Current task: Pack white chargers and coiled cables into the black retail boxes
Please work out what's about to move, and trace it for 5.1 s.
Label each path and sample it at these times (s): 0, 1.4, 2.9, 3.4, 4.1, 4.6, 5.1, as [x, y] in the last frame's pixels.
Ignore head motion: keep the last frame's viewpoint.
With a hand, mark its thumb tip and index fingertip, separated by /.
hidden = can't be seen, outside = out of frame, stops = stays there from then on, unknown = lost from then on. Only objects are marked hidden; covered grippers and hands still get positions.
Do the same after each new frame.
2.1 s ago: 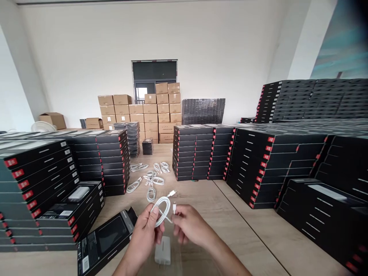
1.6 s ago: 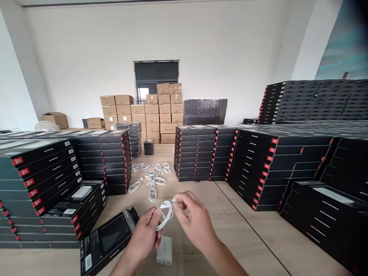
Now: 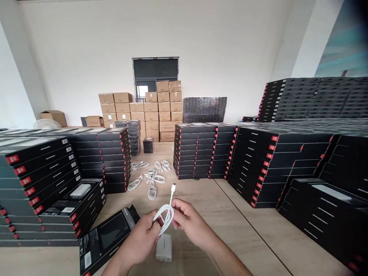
coiled white cable: [164, 217] [163, 214] [195, 215] [188, 207] [177, 209] [170, 212] [167, 215]
white charger in clear plastic tray: [164, 249] [164, 249] [164, 249] [170, 224] [163, 199] [161, 197] [157, 198]
left hand: [163, 222]/[170, 226] [159, 215]/[163, 220] unknown
right hand: [167, 209]/[169, 217] [164, 207]/[164, 208] [197, 185]/[193, 190] [191, 194]/[187, 191] [184, 191]/[176, 186] [177, 200]/[172, 185] [174, 200]/[167, 192]

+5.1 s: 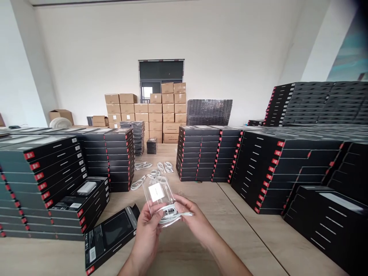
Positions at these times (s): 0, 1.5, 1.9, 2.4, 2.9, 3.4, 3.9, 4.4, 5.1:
coiled white cable: [168, 215] [157, 219] [161, 221] [165, 222] [166, 230] [165, 234] [163, 236] [158, 233] [156, 228]
white charger in clear plastic tray: [159, 198] [147, 205] [151, 206] [155, 208] [158, 210] [160, 213] [158, 214] [152, 212] [151, 209]
left hand: [163, 208]/[162, 203] [153, 207]/[149, 190] [155, 211]/[154, 192] [162, 207]/[159, 193] [166, 214]/[159, 192] [167, 215]/[164, 202] [161, 218]/[160, 202] [155, 215]/[153, 202] [154, 213]/[154, 198]
right hand: [176, 200]/[169, 193] [172, 201]/[168, 199] [172, 203]/[170, 199] [172, 201]/[177, 204] [170, 204]/[170, 201] [172, 208]/[164, 200] [171, 212]/[162, 202] [168, 218]/[158, 198] [164, 215]/[163, 194]

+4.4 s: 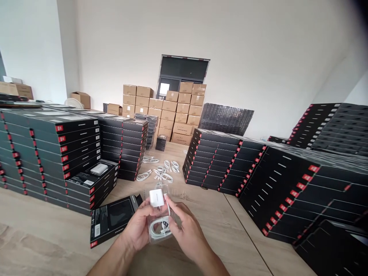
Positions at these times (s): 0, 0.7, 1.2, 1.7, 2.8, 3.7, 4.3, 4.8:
coiled white cable: [162, 228] [160, 223] [160, 228] [168, 244] [166, 199] hidden hidden hidden
white charger in clear plastic tray: [159, 207] [159, 204] [163, 209] [175, 222] [185, 195] [192, 203] [181, 215] [182, 219]
black retail box with window: [114, 219] [114, 219] [114, 219] [114, 219] [135, 207] [183, 216] [180, 215] [182, 219]
left hand: [162, 210]/[161, 197] [161, 208]/[163, 194] [159, 211]/[164, 197] [161, 207]/[161, 191] [156, 213]/[158, 183] [180, 226]/[164, 185] [166, 203]/[168, 197] [166, 204]/[170, 201]
right hand: [173, 216]/[166, 194] [170, 212]/[171, 192] [165, 226]/[162, 203] [184, 203]/[180, 195] [193, 199]/[197, 186] [202, 196]/[194, 196] [194, 200]/[191, 202] [190, 206]/[186, 205]

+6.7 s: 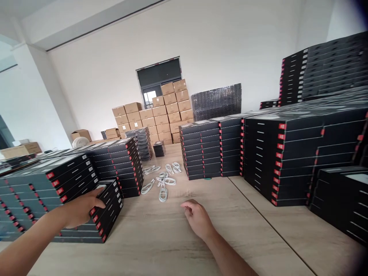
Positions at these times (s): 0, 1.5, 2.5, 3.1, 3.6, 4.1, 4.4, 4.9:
black retail box with window: [99, 199] [91, 199] stops
coiled white cable: [163, 194] [179, 205] [166, 211] [165, 211] [170, 220] [151, 225] [151, 218] [151, 205]
black retail box with window: [350, 176] [350, 176] [350, 176] [350, 176] [350, 176] outside [164, 223] [151, 208]
left hand: [86, 217]/[107, 205] [178, 219]/[184, 213] [174, 208]/[177, 207] [173, 206]/[176, 208] [179, 215]/[180, 214] [166, 205]/[174, 213] [160, 204]/[166, 200] [160, 201]/[143, 186]
right hand: [187, 208]/[179, 207] [183, 200]/[181, 200] [176, 205]/[178, 200] [188, 194]/[190, 198] outside outside/[350, 220] [172, 255]/[162, 229] [162, 234]/[162, 206]

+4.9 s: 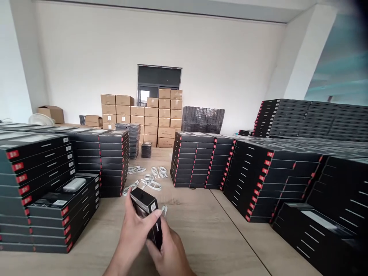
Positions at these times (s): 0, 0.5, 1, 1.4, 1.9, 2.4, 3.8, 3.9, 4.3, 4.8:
coiled white cable: [164, 211] [164, 211] [164, 211] [164, 211] [164, 211] [166, 222] [176, 217] [180, 216] [181, 220] [191, 222]
black retail box with window: [147, 215] [147, 232] [145, 226] [139, 229] [108, 237] stops
white charger in clear plastic tray: [163, 221] [164, 222] [165, 223] [169, 217] [179, 251] [178, 255] stops
left hand: [155, 206]/[135, 186] [155, 247]/[175, 214] [155, 239]/[164, 203] [154, 233]/[160, 197] [150, 222]/[151, 210] [156, 233]/[158, 226] [172, 220]/[172, 230] [175, 224]/[174, 228] stops
right hand: [149, 243]/[152, 212] [166, 242]/[160, 215] [176, 227]/[167, 215] [179, 214]/[181, 219] [182, 225]/[183, 231] outside [186, 209]/[180, 218] [189, 207]/[182, 213] [186, 208]/[183, 220] [182, 230]/[181, 248]

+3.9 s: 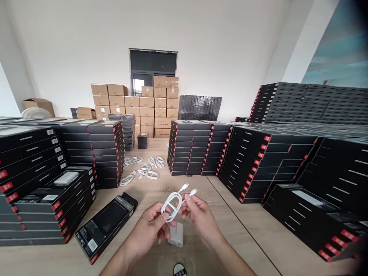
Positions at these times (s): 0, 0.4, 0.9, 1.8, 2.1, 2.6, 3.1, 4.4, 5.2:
coiled white cable: [172, 207] [174, 211] [186, 213] [171, 214] [158, 205] [176, 212] [182, 218] hidden [214, 223]
left hand: [171, 211]/[171, 214] [171, 211]/[168, 216] [171, 210]/[170, 217] [174, 212]/[164, 218] [164, 202]/[158, 212] [167, 208]/[163, 214] [172, 215]/[165, 220] [171, 210]/[169, 217] [160, 260]/[158, 253]
right hand: [185, 194]/[178, 199] [182, 195]/[180, 206] [179, 216]/[178, 232] [194, 194]/[188, 193] [194, 196]/[188, 214] [179, 216]/[174, 221] [178, 209]/[178, 214] [175, 217]/[172, 220] [201, 188]/[196, 196]

